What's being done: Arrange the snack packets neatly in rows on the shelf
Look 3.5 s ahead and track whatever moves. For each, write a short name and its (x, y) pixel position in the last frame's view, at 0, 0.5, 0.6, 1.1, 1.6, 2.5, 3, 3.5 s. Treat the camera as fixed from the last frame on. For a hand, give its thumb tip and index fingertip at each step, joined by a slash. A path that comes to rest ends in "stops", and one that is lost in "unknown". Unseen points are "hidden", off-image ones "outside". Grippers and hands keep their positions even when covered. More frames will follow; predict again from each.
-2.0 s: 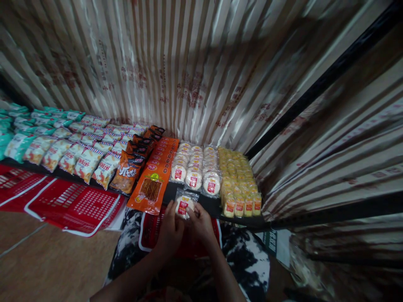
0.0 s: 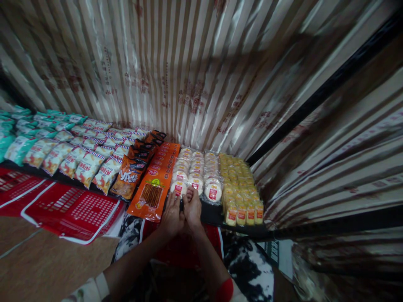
left hand: (179, 215)/(179, 196) (180, 211)/(180, 194) (180, 211)/(180, 194) (180, 211)/(180, 194) (182, 211)/(180, 195) (184, 209)/(181, 195) stops

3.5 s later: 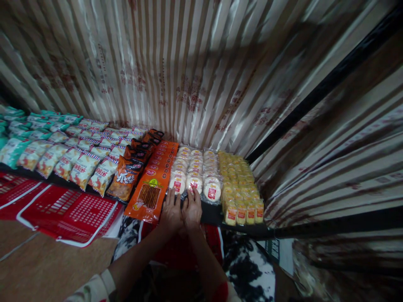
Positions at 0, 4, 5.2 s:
left hand: (184, 209)/(179, 195) (172, 233)/(175, 232) (171, 229)/(175, 225)
right hand: (188, 199)/(187, 189) (170, 226)/(170, 225) (183, 231)/(180, 234)

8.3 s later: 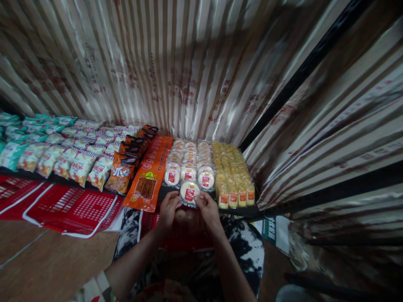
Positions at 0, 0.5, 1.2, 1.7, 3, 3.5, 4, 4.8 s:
round white cake packet with red label: (190, 193) (189, 188) (188, 185) stops
left hand: (180, 195)/(178, 194) (183, 192)/(182, 192) (183, 191)/(182, 189) (183, 193)/(186, 189) (180, 193)/(178, 183) (181, 193)/(180, 183) (182, 193)/(181, 184) (183, 200)/(186, 187)
right hand: (195, 197)/(197, 193) (195, 191)/(196, 189) (195, 186)/(195, 184) stops

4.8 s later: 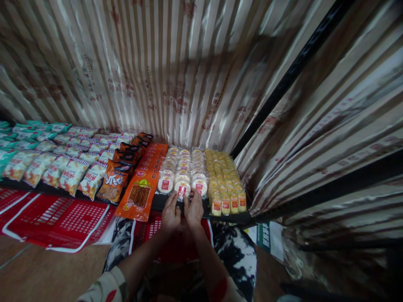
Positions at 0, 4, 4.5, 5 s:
left hand: (177, 208)/(179, 194) (171, 234)/(175, 233) (169, 231)/(169, 232) (167, 228)/(170, 226)

